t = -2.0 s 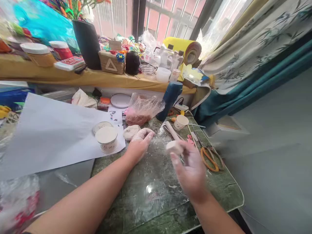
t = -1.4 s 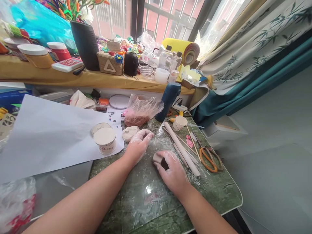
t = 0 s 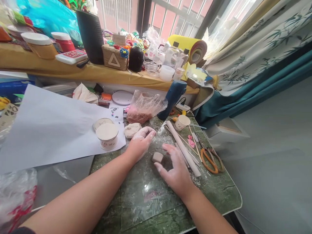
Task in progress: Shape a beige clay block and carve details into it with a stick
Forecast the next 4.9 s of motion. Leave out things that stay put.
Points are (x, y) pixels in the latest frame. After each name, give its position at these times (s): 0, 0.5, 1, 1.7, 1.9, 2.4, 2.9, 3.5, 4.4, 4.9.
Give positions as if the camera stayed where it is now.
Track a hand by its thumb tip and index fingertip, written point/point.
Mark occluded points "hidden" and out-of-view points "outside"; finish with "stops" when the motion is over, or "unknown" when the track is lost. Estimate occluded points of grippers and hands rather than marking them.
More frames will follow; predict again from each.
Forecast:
small beige clay block: (157, 158) (179, 155) (155, 162) (165, 154) (166, 155) (167, 154) (159, 157) (197, 150) (156, 145) (174, 132)
left hand: (154, 133)/(155, 137) (154, 133)/(155, 136) (154, 135)/(155, 139) (158, 138)/(159, 142) (169, 165)/(172, 147) (170, 166)/(174, 150) (149, 130)/(152, 135) (151, 131)/(153, 137) (149, 131)/(152, 137) (152, 131)/(154, 137)
right hand: (158, 164)/(162, 149) (173, 164)/(180, 148) (156, 169)/(156, 156) (167, 160)/(171, 148) (170, 159)/(174, 144) (173, 152)/(168, 145) (162, 163)/(163, 149) (186, 159)/(198, 145) (159, 149)/(162, 136) (175, 139)/(179, 129)

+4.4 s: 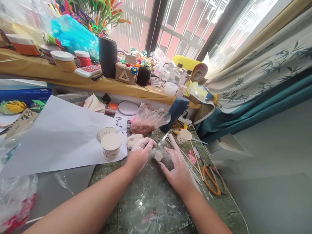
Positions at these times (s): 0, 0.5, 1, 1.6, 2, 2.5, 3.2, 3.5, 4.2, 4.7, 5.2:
small beige clay block: (158, 157) (178, 145) (156, 154) (163, 152) (168, 157) (155, 157) (156, 156) (165, 154) (175, 144) (156, 156) (160, 153)
left hand: (153, 141)/(156, 147) (156, 142)/(157, 148) (154, 141)/(158, 146) (166, 159)/(164, 147) (164, 164)/(169, 148) (152, 139)/(152, 139) (151, 138)/(153, 141) (161, 148)/(159, 144) (155, 141)/(156, 141) (149, 137)/(152, 141) (150, 137)/(152, 142)
right hand: (162, 161)/(165, 148) (179, 153)/(183, 143) (153, 161)/(159, 147) (160, 160)/(167, 147) (166, 157)/(168, 150) (154, 163)/(159, 150) (156, 161)/(161, 147) (162, 159)/(164, 150) (178, 149)/(179, 141) (153, 163)/(155, 150) (161, 159)/(161, 147)

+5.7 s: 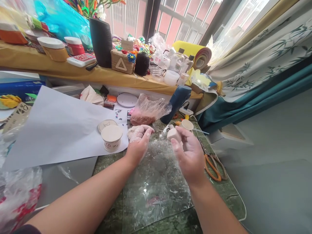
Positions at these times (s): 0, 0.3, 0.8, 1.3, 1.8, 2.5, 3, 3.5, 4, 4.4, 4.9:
small beige clay block: (174, 136) (157, 148) (166, 144) (182, 143) (161, 158) (160, 161) (158, 162) (164, 157) (167, 155) (171, 152) (184, 153)
left hand: (149, 130)/(152, 134) (150, 130)/(152, 134) (166, 150)/(165, 140) (163, 146)/(165, 137) (156, 134)/(157, 136) (155, 133)/(156, 135) (155, 133)/(156, 135) (156, 134)/(156, 136) (168, 159)/(170, 151) (170, 159)/(170, 148) (158, 138)/(159, 137)
right hand: (169, 145)/(172, 132) (157, 154)/(161, 141) (171, 145)/(169, 142) (186, 144)/(188, 137) (159, 164)/(161, 152) (157, 168)/(159, 152) (159, 168)/(163, 150) (162, 163)/(164, 150) (167, 160)/(174, 145) (174, 158)/(177, 148) (180, 164)/(185, 154)

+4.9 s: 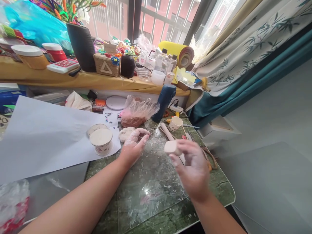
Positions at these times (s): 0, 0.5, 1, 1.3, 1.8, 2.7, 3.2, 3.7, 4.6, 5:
small beige clay block: (172, 148) (153, 161) (153, 160) (152, 161) (153, 161) (163, 154) (169, 149) (157, 161) (153, 162) (158, 156)
left hand: (149, 136)/(149, 136) (147, 135)/(149, 136) (148, 135)/(149, 137) (147, 135)/(149, 137) (147, 135)/(149, 136) (162, 161)/(162, 145) (152, 142)/(154, 139) (147, 135)/(147, 133) stops
right hand: (169, 159)/(172, 149) (154, 165)/(151, 157) (152, 169)/(156, 151) (151, 166)/(149, 154) (155, 165)/(161, 147) (160, 158)/(165, 146) (172, 151)/(174, 142) (158, 168)/(162, 152) (152, 169)/(152, 154) (157, 163)/(160, 146)

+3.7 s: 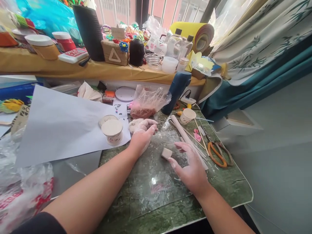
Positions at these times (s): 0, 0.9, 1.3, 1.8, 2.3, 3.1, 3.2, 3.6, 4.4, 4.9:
small beige clay block: (167, 154) (162, 155) (168, 149) (165, 153) (178, 151) (167, 152) (168, 150) (163, 155) (182, 143) (166, 150)
right hand: (168, 161)/(172, 145) (162, 161)/(162, 147) (168, 156)/(171, 139) (165, 159)/(166, 147) (184, 145)/(175, 143) (166, 157)/(166, 145) (169, 154)/(170, 144) (164, 162)/(164, 146) (174, 151)/(179, 139) (165, 154)/(166, 143)

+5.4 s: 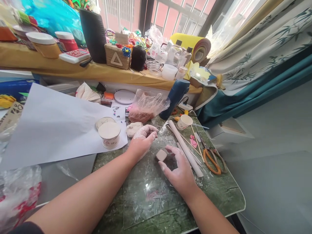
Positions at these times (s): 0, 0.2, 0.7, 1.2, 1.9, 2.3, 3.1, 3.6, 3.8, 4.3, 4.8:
small beige clay block: (161, 155) (162, 155) (158, 162) (180, 145) (176, 146) (159, 159) (169, 151) (204, 144) (159, 159) (165, 158) (193, 151)
left hand: (156, 134)/(157, 133) (156, 134)/(157, 133) (156, 134)/(157, 133) (156, 133)/(157, 133) (156, 134)/(157, 133) (156, 134)/(157, 133) (170, 157)/(171, 147) (155, 132)/(157, 130) (153, 130)/(155, 130) (158, 134)/(159, 136) (155, 131)/(156, 134)
right hand: (160, 164)/(165, 148) (160, 160)/(162, 147) (160, 170)/(163, 151) (174, 156)/(177, 142) (171, 154)/(173, 140) (158, 166)/(159, 150) (179, 151)/(170, 143) (191, 153)/(197, 136) (160, 170)/(163, 151) (162, 163)/(165, 151) (183, 159)/(188, 143)

